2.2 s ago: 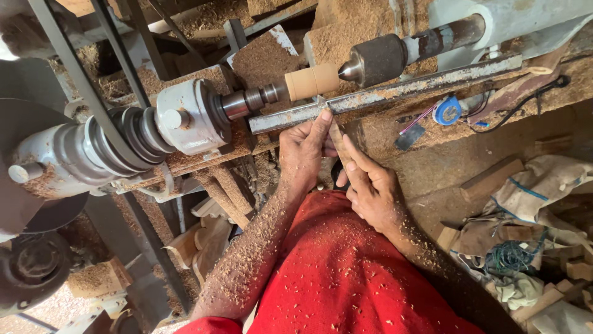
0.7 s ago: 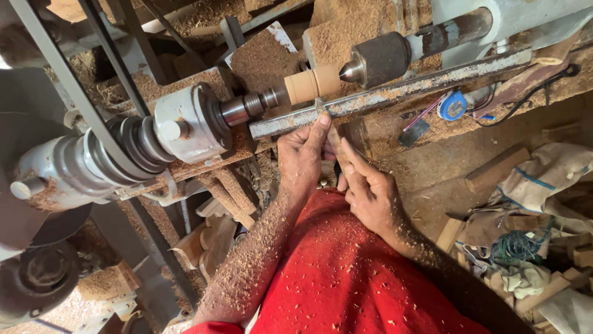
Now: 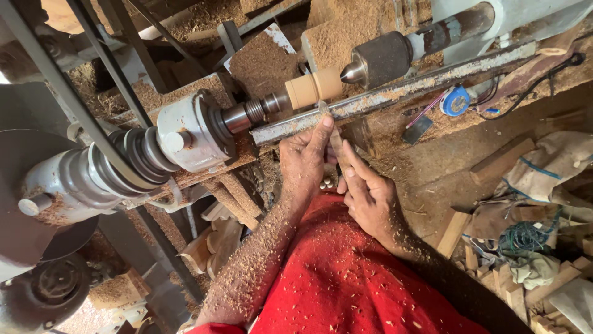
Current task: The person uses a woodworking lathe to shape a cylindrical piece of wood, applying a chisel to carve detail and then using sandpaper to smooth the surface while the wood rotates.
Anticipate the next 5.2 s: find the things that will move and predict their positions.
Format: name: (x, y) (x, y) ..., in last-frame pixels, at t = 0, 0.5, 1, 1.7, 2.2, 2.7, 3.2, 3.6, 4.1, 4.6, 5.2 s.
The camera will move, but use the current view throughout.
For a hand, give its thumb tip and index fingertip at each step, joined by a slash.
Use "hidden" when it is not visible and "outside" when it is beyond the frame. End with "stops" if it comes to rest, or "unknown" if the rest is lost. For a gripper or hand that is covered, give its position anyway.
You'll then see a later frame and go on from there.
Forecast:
flat steel turning chisel: (340, 152) (341, 154) (348, 151) (348, 148) (348, 148) (365, 140) (375, 144) (367, 149) (358, 145) (354, 144) (352, 147)
left hand: (328, 120)/(339, 141) (329, 123)/(340, 142) (334, 122)/(344, 140) (332, 120)/(342, 137) (330, 117)/(341, 136) (332, 116)/(348, 124) (344, 120)/(357, 126) (343, 121)/(357, 133) (342, 118)/(352, 134) (343, 114)/(353, 135) (338, 117)/(349, 133)
right hand: (348, 173)/(345, 144) (350, 174)/(347, 145) (359, 171)/(352, 144) (359, 168)/(352, 141) (357, 168)/(350, 139) (383, 153)/(367, 128) (390, 156)/(378, 130) (379, 166)/(370, 139) (368, 168)/(362, 141) (360, 170)/(357, 142) (359, 169)/(356, 141)

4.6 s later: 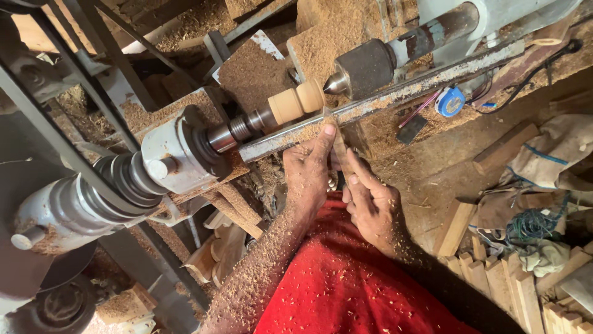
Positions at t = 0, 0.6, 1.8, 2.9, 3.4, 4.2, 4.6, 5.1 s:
flat steel turning chisel: (343, 156) (342, 159) (321, 164) (360, 147) (371, 138) (377, 127) (377, 129) (371, 137)
left hand: (329, 128)/(341, 147) (325, 130)/(337, 145) (325, 137)/(331, 148) (340, 121)/(352, 133) (347, 116)/(357, 125) (345, 108)/(360, 120) (345, 110)/(359, 121) (346, 116)/(359, 127)
right hand: (352, 182)/(347, 153) (350, 181)/(346, 153) (320, 189)/(329, 146) (374, 172)/(367, 142) (387, 161)/(378, 130) (400, 146)/(384, 114) (398, 147)/(383, 114) (390, 161)/(376, 125)

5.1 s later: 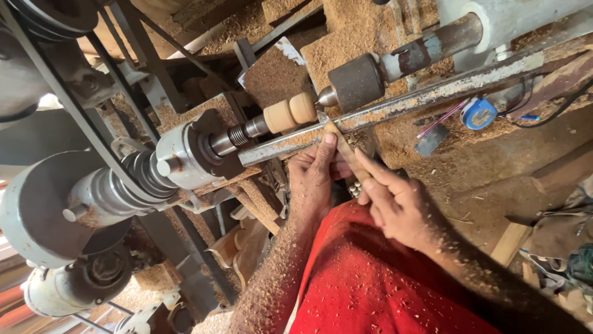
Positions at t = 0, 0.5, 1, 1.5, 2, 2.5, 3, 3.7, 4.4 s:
flat steel turning chisel: (350, 160) (328, 180) (287, 191) (265, 203) (325, 180) (334, 175) (340, 172) (322, 176) (312, 178)
left hand: (327, 137)/(343, 148) (326, 161)/(332, 172) (296, 168)/(297, 178) (278, 179)/(281, 182) (303, 156)/(321, 165) (308, 150)/(326, 160) (307, 148)/(327, 157) (298, 148)/(316, 162) (292, 147)/(306, 164)
right hand: (366, 186)/(356, 149) (333, 205)/(332, 164) (281, 211)/(294, 168) (258, 224)/(278, 183) (337, 204)/(331, 175) (348, 198)/(339, 168) (354, 190)/(341, 161) (332, 200)/(326, 171) (321, 206)/(320, 173)

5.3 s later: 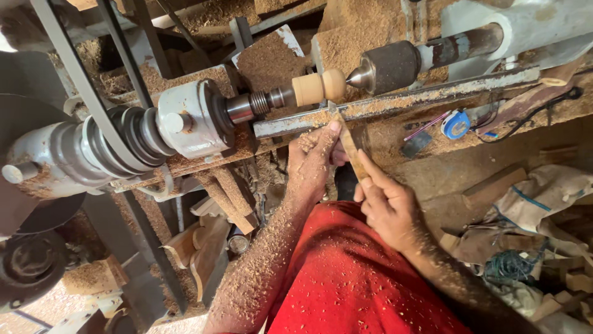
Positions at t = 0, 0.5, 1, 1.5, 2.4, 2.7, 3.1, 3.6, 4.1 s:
flat steel turning chisel: (354, 156) (349, 152) (346, 152) (379, 140) (352, 149) (354, 149) (383, 136) (366, 157) (341, 156)
left hand: (334, 125)/(346, 139) (331, 122)/(342, 139) (329, 120)/(340, 136) (341, 115)/(357, 124) (330, 120)/(340, 130) (329, 119)/(340, 128) (342, 114)/(356, 122) (359, 145)/(362, 144) (337, 180)/(340, 184)
right hand: (365, 186)/(361, 153) (359, 182)/(355, 152) (354, 182)/(353, 150) (398, 154)/(383, 132) (365, 176)/(360, 146) (367, 176)/(362, 146) (403, 150)/(385, 129) (369, 166)/(365, 163) (343, 150)/(354, 111)

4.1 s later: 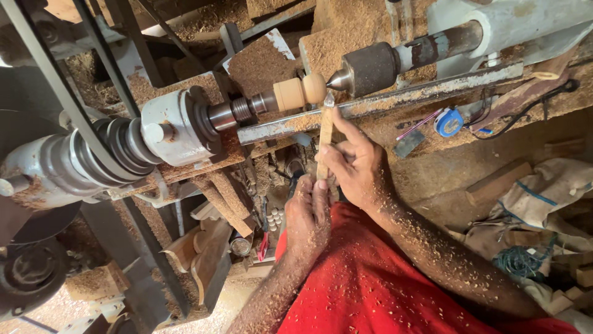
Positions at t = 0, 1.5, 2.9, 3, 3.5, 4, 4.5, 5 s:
flat steel turning chisel: (323, 156) (300, 153) (307, 147) (303, 147) (286, 143) (277, 138) (322, 148) (320, 146)
left hand: (320, 180)/(325, 184) (284, 174)/(290, 184) (302, 172)/(304, 179) (297, 169)/(300, 176) (273, 157)/(281, 161) (261, 151)/(273, 160) (324, 174)/(333, 175) (318, 172)/(324, 177)
right hand: (325, 150)/(335, 110) (315, 152)/(328, 116) (313, 144)/(320, 111) (310, 144)/(318, 111) (302, 146)/(315, 114) (297, 149)/(313, 116) (322, 151)/(332, 113) (320, 146)/(330, 109)

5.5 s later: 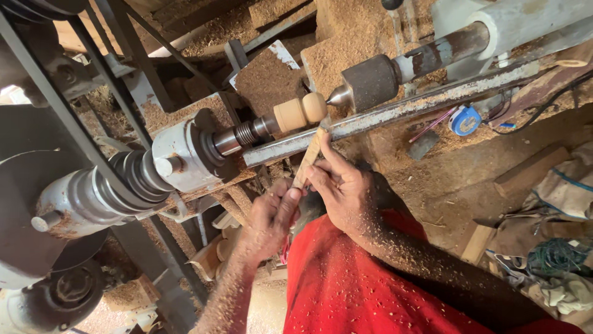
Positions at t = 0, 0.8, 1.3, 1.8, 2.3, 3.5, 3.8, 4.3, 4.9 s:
flat steel turning chisel: (305, 168) (305, 161) (342, 161) (320, 164) (313, 175) (339, 171) (356, 159) (367, 145) (374, 137)
left hand: (297, 192)/(302, 200) (294, 186)/(304, 194) (347, 189)/(359, 189) (316, 192)/(323, 201) (300, 202)/(312, 200) (314, 143)/(332, 158) (324, 138)/(341, 146) (330, 135)/(348, 141) (335, 133)/(354, 140)
right hand: (314, 171)/(323, 135) (314, 171)/(327, 133) (344, 165)/(343, 127) (326, 169)/(333, 129) (317, 190)/(323, 155) (340, 180)/(333, 152) (359, 166)/(345, 143) (374, 150)/(354, 131) (383, 141)/(362, 125)

